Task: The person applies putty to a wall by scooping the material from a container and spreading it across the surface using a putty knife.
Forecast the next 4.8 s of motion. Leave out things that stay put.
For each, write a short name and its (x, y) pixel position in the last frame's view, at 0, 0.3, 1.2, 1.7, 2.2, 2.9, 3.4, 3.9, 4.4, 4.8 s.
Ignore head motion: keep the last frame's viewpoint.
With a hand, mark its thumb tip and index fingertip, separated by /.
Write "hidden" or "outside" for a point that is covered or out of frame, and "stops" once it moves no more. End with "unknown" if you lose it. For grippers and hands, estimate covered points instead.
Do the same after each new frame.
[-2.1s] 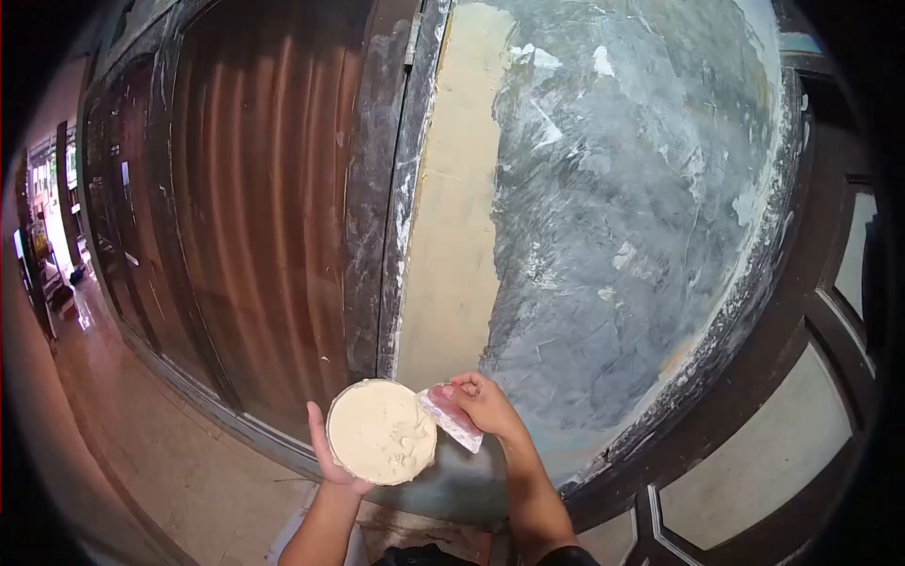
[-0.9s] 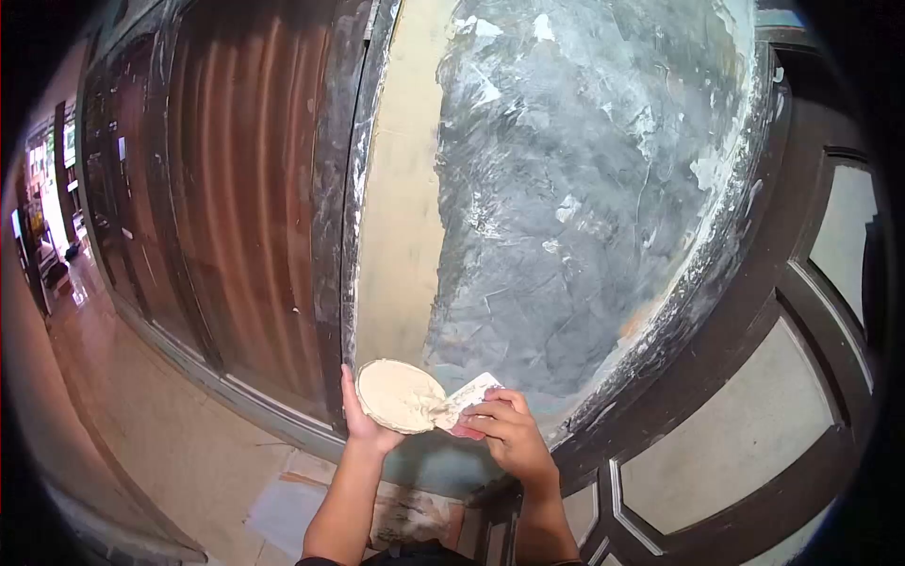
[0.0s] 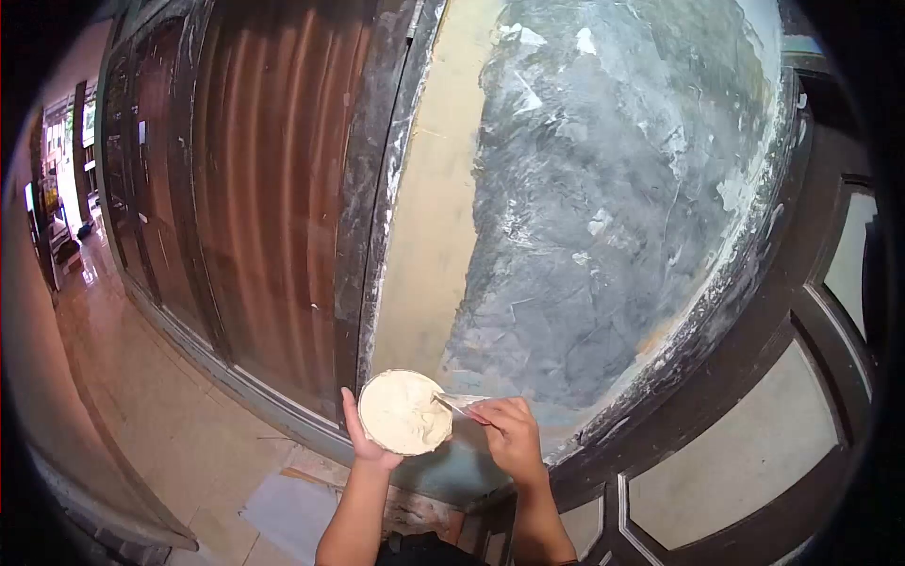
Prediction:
round container of cream putty: (404, 412) (388, 419) (306, 424) (298, 438) (302, 435) (308, 432) (320, 432) (341, 431) stops
red putty scraper: (464, 405) (447, 403) (439, 409) (428, 412) (430, 411) (426, 411) (430, 416) (416, 402) (406, 415) (396, 422)
left hand: (340, 389)/(402, 374) (324, 397)/(383, 381) (248, 418)/(292, 393) (241, 432)/(282, 408) (243, 427)/(289, 404) (247, 423)/(297, 400) (262, 421)/(311, 399) (279, 416)/(333, 400) stops
right hand: (486, 421)/(474, 409) (460, 421)/(449, 408) (446, 410)/(445, 409) (435, 413)/(435, 413) (433, 412)/(434, 411) (433, 414)/(435, 414) (434, 418)/(436, 418) (438, 418)/(425, 409) (428, 442)/(404, 429) (420, 442)/(405, 430)

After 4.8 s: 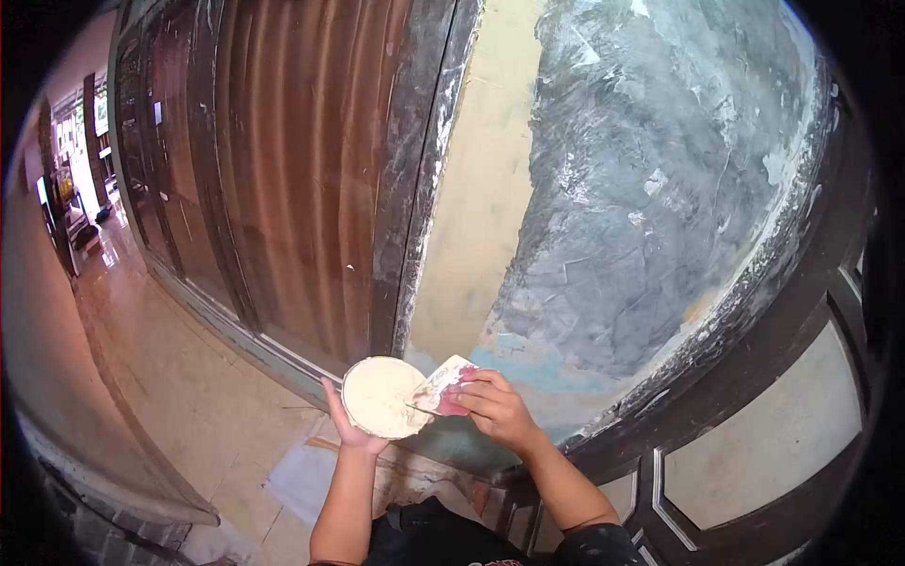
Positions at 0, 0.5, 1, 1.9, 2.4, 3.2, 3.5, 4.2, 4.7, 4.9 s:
round container of cream putty: (386, 398) (362, 399) (358, 399) (360, 398) (371, 397) (385, 393) (393, 394) (381, 382) stops
red putty scraper: (444, 388) (485, 367) (488, 356) (486, 356) (470, 360) (451, 388) (494, 344) (497, 340) (499, 336) (491, 344)
left hand: (319, 380)/(379, 359) (296, 389)/(353, 364) (292, 391)/(349, 363) (294, 386)/(351, 361) (304, 383)/(363, 361) (317, 375)/(379, 355) (328, 374)/(388, 357) (317, 366)/(373, 348) (312, 370)/(370, 351) (311, 373)/(371, 355)
right hand: (468, 409)/(454, 396) (495, 369)/(497, 367) (498, 359)/(499, 357) (496, 363)/(497, 360) (496, 368)/(491, 358) (469, 413)/(456, 400) (509, 363)/(506, 356) (505, 346)/(509, 344) (507, 343)/(508, 341) (499, 348)/(501, 347)

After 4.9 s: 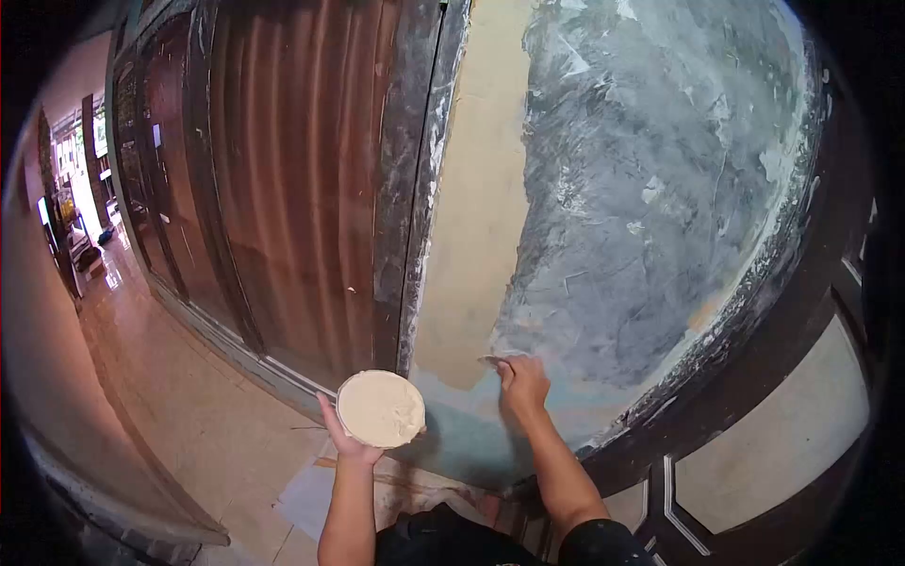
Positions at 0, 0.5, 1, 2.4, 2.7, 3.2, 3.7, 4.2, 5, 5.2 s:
round container of cream putty: (380, 409) (376, 420) (394, 427) (409, 413) (398, 411) (396, 411) (390, 418) (385, 421) stops
red putty scraper: (495, 361) (509, 342) (473, 404) (511, 351) (508, 343) (499, 356) (495, 357) (499, 357) (500, 358) (519, 328)
left hand: (316, 396)/(374, 377) (310, 408)/(370, 386) (322, 407)/(396, 389) (337, 395)/(409, 372) (328, 396)/(393, 373) (327, 396)/(387, 373) (318, 404)/(378, 379) (314, 409)/(374, 383) stops
right hand: (503, 364)/(505, 363) (520, 350)/(520, 346) (499, 430)/(482, 423) (523, 355)/(525, 350) (518, 349)/(522, 347) (510, 357)/(512, 357) (503, 362)/(506, 360) (509, 361)/(510, 360) (506, 360)/(506, 360) (529, 335)/(530, 332)

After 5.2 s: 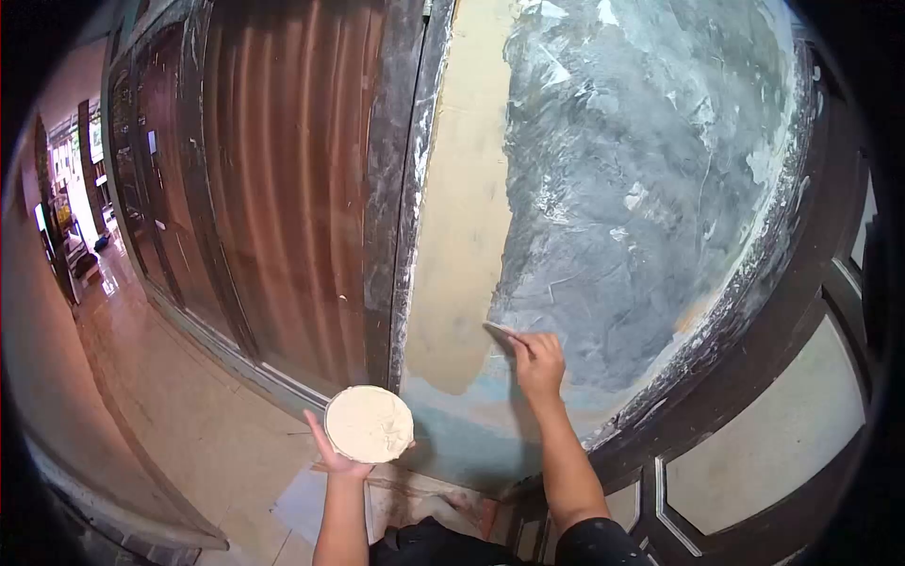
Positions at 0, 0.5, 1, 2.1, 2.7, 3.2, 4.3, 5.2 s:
round container of cream putty: (369, 424) (368, 423) (366, 427) (403, 423) (415, 423) (417, 423) (402, 407) (395, 410)
red putty scraper: (505, 334) (514, 310) (512, 334) (501, 386) (488, 394) (487, 383) (510, 316) (510, 311)
left hand: (302, 413)/(361, 388) (302, 411)/(362, 390) (300, 415)/(350, 393) (336, 399)/(397, 383) (348, 395)/(415, 383) (348, 394)/(418, 382) (335, 382)/(395, 365) (332, 385)/(390, 371)
right hand: (514, 341)/(515, 338) (524, 319)/(526, 319) (523, 339)/(527, 337) (521, 395)/(515, 387) (504, 419)/(487, 410) (502, 410)/(486, 399) (506, 313)/(524, 304) (504, 308)/(522, 303)

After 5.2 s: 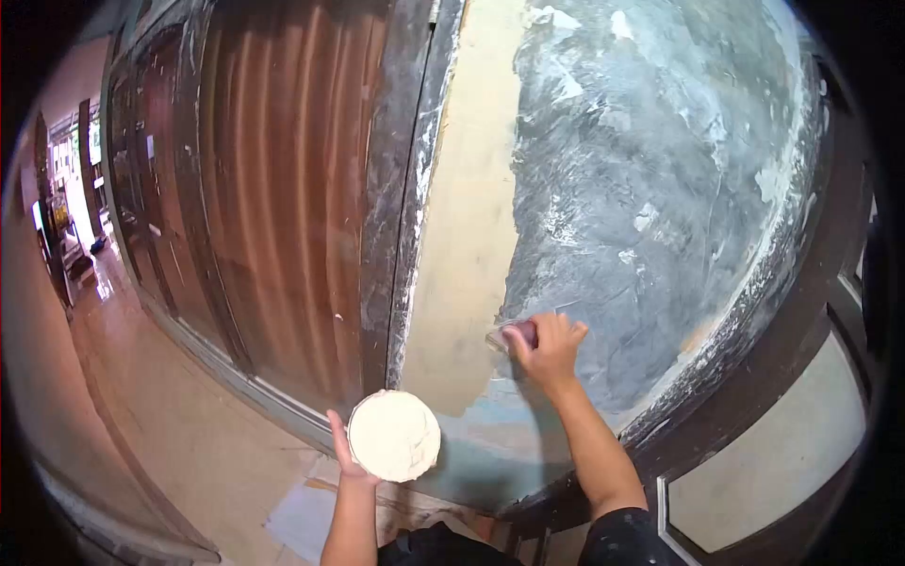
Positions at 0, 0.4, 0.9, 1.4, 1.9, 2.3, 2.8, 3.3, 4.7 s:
round container of cream putty: (393, 436) (384, 437) (379, 441) (373, 446) (362, 456) (363, 458) (408, 456) (407, 452) (438, 450)
red putty scraper: (513, 335) (519, 310) (521, 314) (517, 313) (521, 316) (511, 356) (465, 420) (487, 380) (495, 338)
left hand: (328, 410)/(388, 396) (315, 414)/(375, 398) (309, 418)/(368, 400) (302, 423)/(358, 404) (293, 437)/(348, 417) (292, 441)/(348, 419) (334, 428)/(404, 414) (330, 426)/(403, 410) (356, 415)/(431, 399)
right hand: (507, 332)/(526, 327) (513, 306)/(535, 302) (514, 311)/(537, 307) (510, 308)/(532, 306) (514, 317)/(534, 315) (501, 356)/(517, 354) (445, 401)/(455, 391) (499, 384)/(496, 369) (516, 356)/(509, 348)

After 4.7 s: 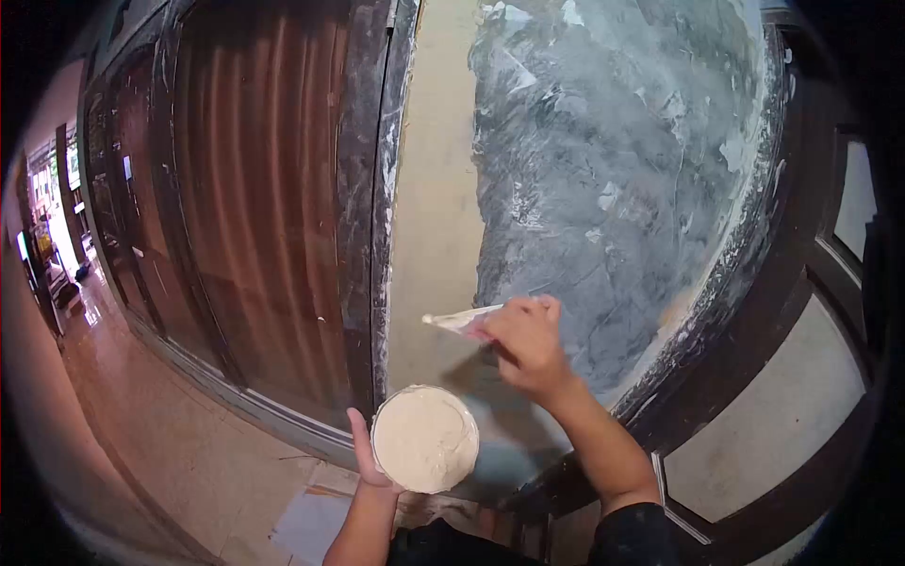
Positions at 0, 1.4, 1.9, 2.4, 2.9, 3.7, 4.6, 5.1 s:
round container of cream putty: (424, 439) (414, 427) (407, 450) (376, 407) (375, 405) (391, 416) (374, 421) (375, 398)
red putty scraper: (467, 323) (502, 273) (493, 301) (485, 313) (478, 320) (505, 264) (476, 345) (487, 264)
left hand: (342, 410)/(413, 389) (335, 418)/(401, 387) (326, 447)/(385, 412) (298, 387)/(366, 360) (300, 386)/(365, 362) (316, 399)/(380, 374) (299, 406)/(363, 380) (296, 387)/(361, 354)
right hand: (488, 339)/(480, 331) (497, 270)/(515, 260) (487, 299)/(503, 285) (482, 308)/(497, 296) (474, 317)/(488, 307) (500, 255)/(521, 245) (470, 347)/(482, 336) (517, 270)/(514, 257)

